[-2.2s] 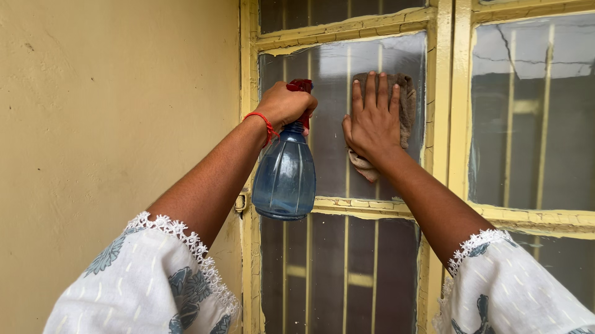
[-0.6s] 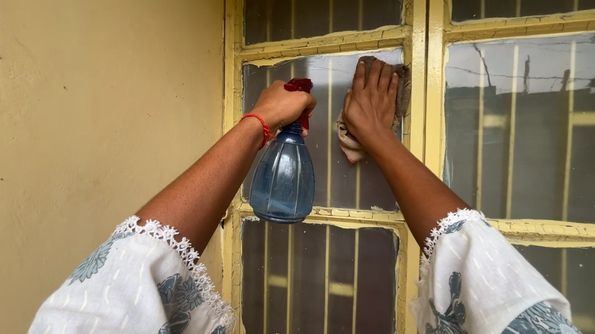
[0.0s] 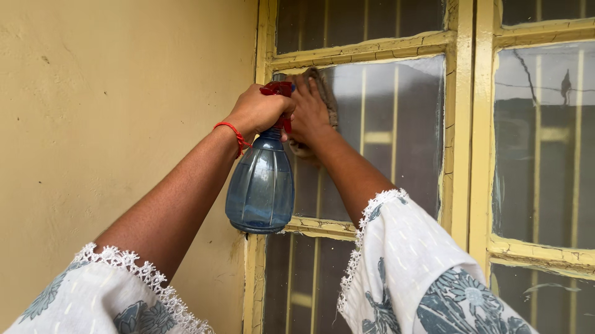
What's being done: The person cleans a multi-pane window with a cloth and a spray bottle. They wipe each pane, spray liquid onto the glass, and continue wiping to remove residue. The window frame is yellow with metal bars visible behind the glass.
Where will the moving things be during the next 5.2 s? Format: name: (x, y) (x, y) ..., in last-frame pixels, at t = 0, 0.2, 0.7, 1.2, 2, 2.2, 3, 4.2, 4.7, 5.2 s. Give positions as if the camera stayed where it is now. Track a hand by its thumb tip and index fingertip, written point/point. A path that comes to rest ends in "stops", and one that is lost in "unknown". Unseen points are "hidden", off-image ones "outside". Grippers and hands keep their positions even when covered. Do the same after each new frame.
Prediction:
blue spray bottle with red trigger: (263, 175) (269, 172) (302, 173) (334, 182) (338, 200) (348, 206) (355, 213) (323, 213) (301, 201) (287, 204)
brown cleaning cloth: (316, 109) (315, 121) (411, 106) (427, 110) (422, 197) (421, 199) (424, 200) (426, 151) (382, 167) (350, 210)
left hand: (290, 109)/(289, 112) (300, 101)/(295, 110) (334, 107)/(332, 111) (365, 116)/(361, 121) (373, 133)/(369, 138) (385, 141)/(381, 147) (393, 149)/(390, 158) (357, 159)/(353, 164) (330, 144)/(325, 151) (316, 147)/(312, 152)
right hand: (277, 123)/(280, 87) (278, 132)/(271, 112) (390, 90)/(398, 59) (417, 88)/(431, 61) (410, 175)/(420, 146) (408, 177)/(418, 146) (408, 179)/(412, 148) (399, 136)/(402, 104) (348, 158)/(350, 126) (315, 222)/(315, 209)

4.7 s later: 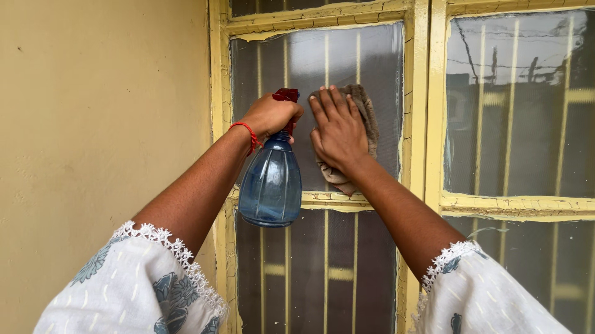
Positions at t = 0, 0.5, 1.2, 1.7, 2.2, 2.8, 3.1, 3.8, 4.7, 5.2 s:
blue spray bottle with red trigger: (271, 174) (257, 179) (239, 187) (231, 184) (233, 166) (240, 176) (247, 175) (235, 182) (276, 192) (314, 259)
brown cleaning cloth: (348, 137) (319, 181) (376, 134) (369, 129) (305, 132) (289, 178) (341, 183) (303, 164) (373, 125) (397, 231)
left hand: (297, 115)/(293, 122) (284, 118)/(280, 124) (269, 130)/(267, 134) (260, 129)/(259, 133) (249, 102)/(247, 109) (258, 113)/(255, 120) (264, 111)/(262, 118) (256, 117)/(251, 125) (296, 132)/(294, 137) (338, 184)/(332, 194)
right hand: (315, 129)/(315, 97) (285, 195)/(284, 183) (352, 131)/(338, 102) (345, 119)/(339, 90) (266, 127)/(268, 99) (252, 197)/(245, 174) (314, 193)/(297, 191) (278, 174)/(265, 167) (359, 108)/(366, 78) (373, 189)/(359, 177)

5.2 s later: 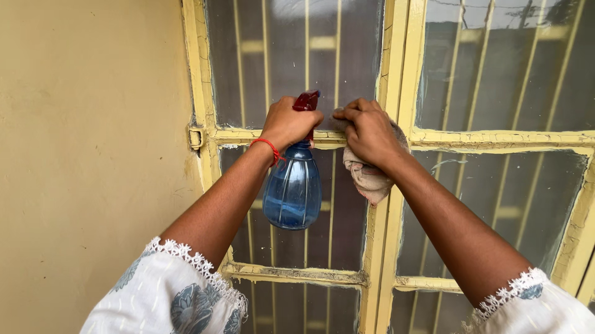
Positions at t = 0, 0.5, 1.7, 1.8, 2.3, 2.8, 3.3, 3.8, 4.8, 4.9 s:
blue spray bottle with red trigger: (294, 180) (299, 283) outside outside outside outside outside outside hidden hidden
brown cleaning cloth: (370, 163) (370, 273) outside outside outside outside (332, 206) (335, 200) (333, 32) (328, 38)
left hand: (317, 118)/(312, 128) (332, 223)/(322, 223) outside outside outside outside (278, 188)/(264, 159) (266, 156)/(255, 125) (256, 76)/(245, 38) (255, 76)/(245, 41)
right hand: (350, 125)/(338, 114) (346, 239)/(329, 228) outside outside outside outside/(328, 332) (335, 189)/(325, 163) (316, 209)/(301, 188) (310, 7)/outside (300, 28)/outside

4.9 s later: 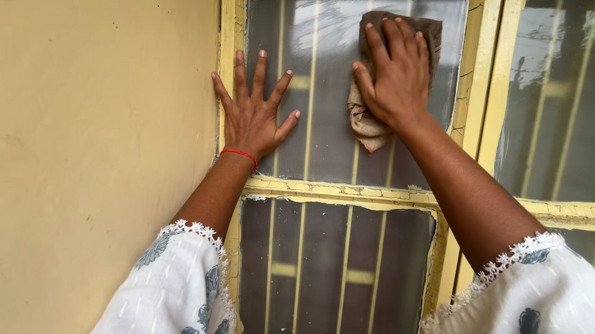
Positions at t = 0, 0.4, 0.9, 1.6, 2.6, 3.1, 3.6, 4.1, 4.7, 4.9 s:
brown cleaning cloth: (389, 78) (353, 157) (332, 131) (355, 79) (415, 141) (413, 44) (290, 53) (279, 136) (287, 185) (315, 193)
left hand: (296, 114)/(288, 74) (291, 111)/(292, 70) (285, 95)/(273, 51) (284, 53)/(270, 8) (288, 62)/(273, 22) (289, 60)/(275, 20) (279, 50)/(252, 0) (278, 63)/(255, 19) (281, 109)/(261, 69) (284, 111)/(262, 77)
right hand: (357, 65)/(372, 25) (318, 174)/(312, 130) (304, 154)/(283, 122) (326, 81)/(328, 35) (382, 133)/(409, 89) (380, 29)/outside (251, 53)/outside (255, 137)/(250, 113) (269, 191)/(237, 179) (301, 198)/(270, 188)

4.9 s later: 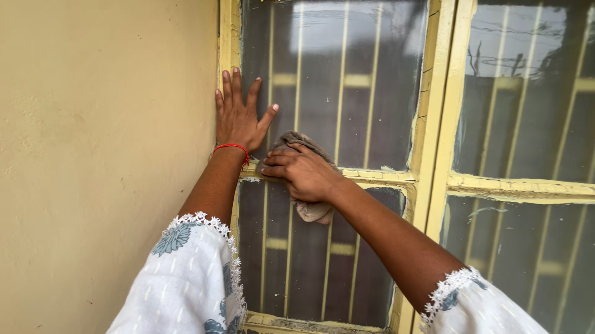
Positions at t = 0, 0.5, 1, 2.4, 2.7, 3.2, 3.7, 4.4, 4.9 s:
brown cleaning cloth: (303, 176) (374, 126) (387, 61) (363, 54) (347, 79) (315, 156) (336, 132) (294, 52) (342, 41)
left hand: (276, 106)/(257, 77) (302, 101)/(293, 62) (301, 100)/(293, 64) (304, 99)/(296, 62) (304, 101)/(291, 61) (304, 101)/(291, 70) (258, 103)/(261, 57) (271, 53)/(252, 17) (276, 63)/(261, 28)
right hand: (290, 181)/(264, 172) (363, 126)/(341, 98) (377, 54)/(373, 13) (342, 44)/(339, 7) (324, 81)/(317, 45) (296, 168)/(277, 141) (320, 141)/(291, 119) (280, 41)/(262, 18) (331, 25)/outside

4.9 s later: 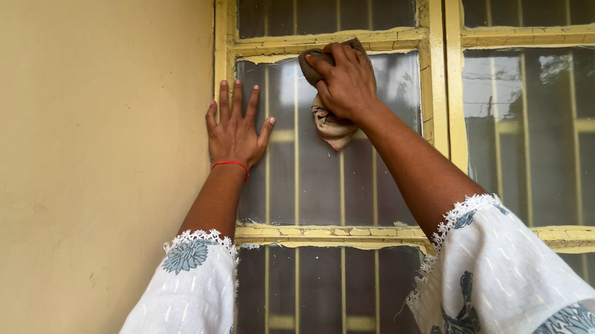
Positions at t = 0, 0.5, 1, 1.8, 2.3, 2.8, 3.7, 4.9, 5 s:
brown cleaning cloth: (336, 95) (381, 92) (382, 137) (378, 128) (378, 116) (367, 212) (355, 102) (342, 163) (351, 145)
left hand: (270, 118)/(255, 87) (270, 117)/(254, 86) (269, 118)/(252, 87) (325, 138)/(306, 102) (325, 135)/(306, 101) (325, 130)/(307, 104) (316, 141)/(304, 104) (267, 111)/(250, 82) (269, 105)/(249, 79)
right hand: (324, 80)/(312, 56) (374, 78)/(376, 45) (372, 127)/(386, 93) (364, 118)/(369, 84) (363, 110)/(356, 76) (348, 219)/(324, 203) (337, 98)/(325, 70) (329, 162)/(308, 144) (337, 143)/(318, 121)

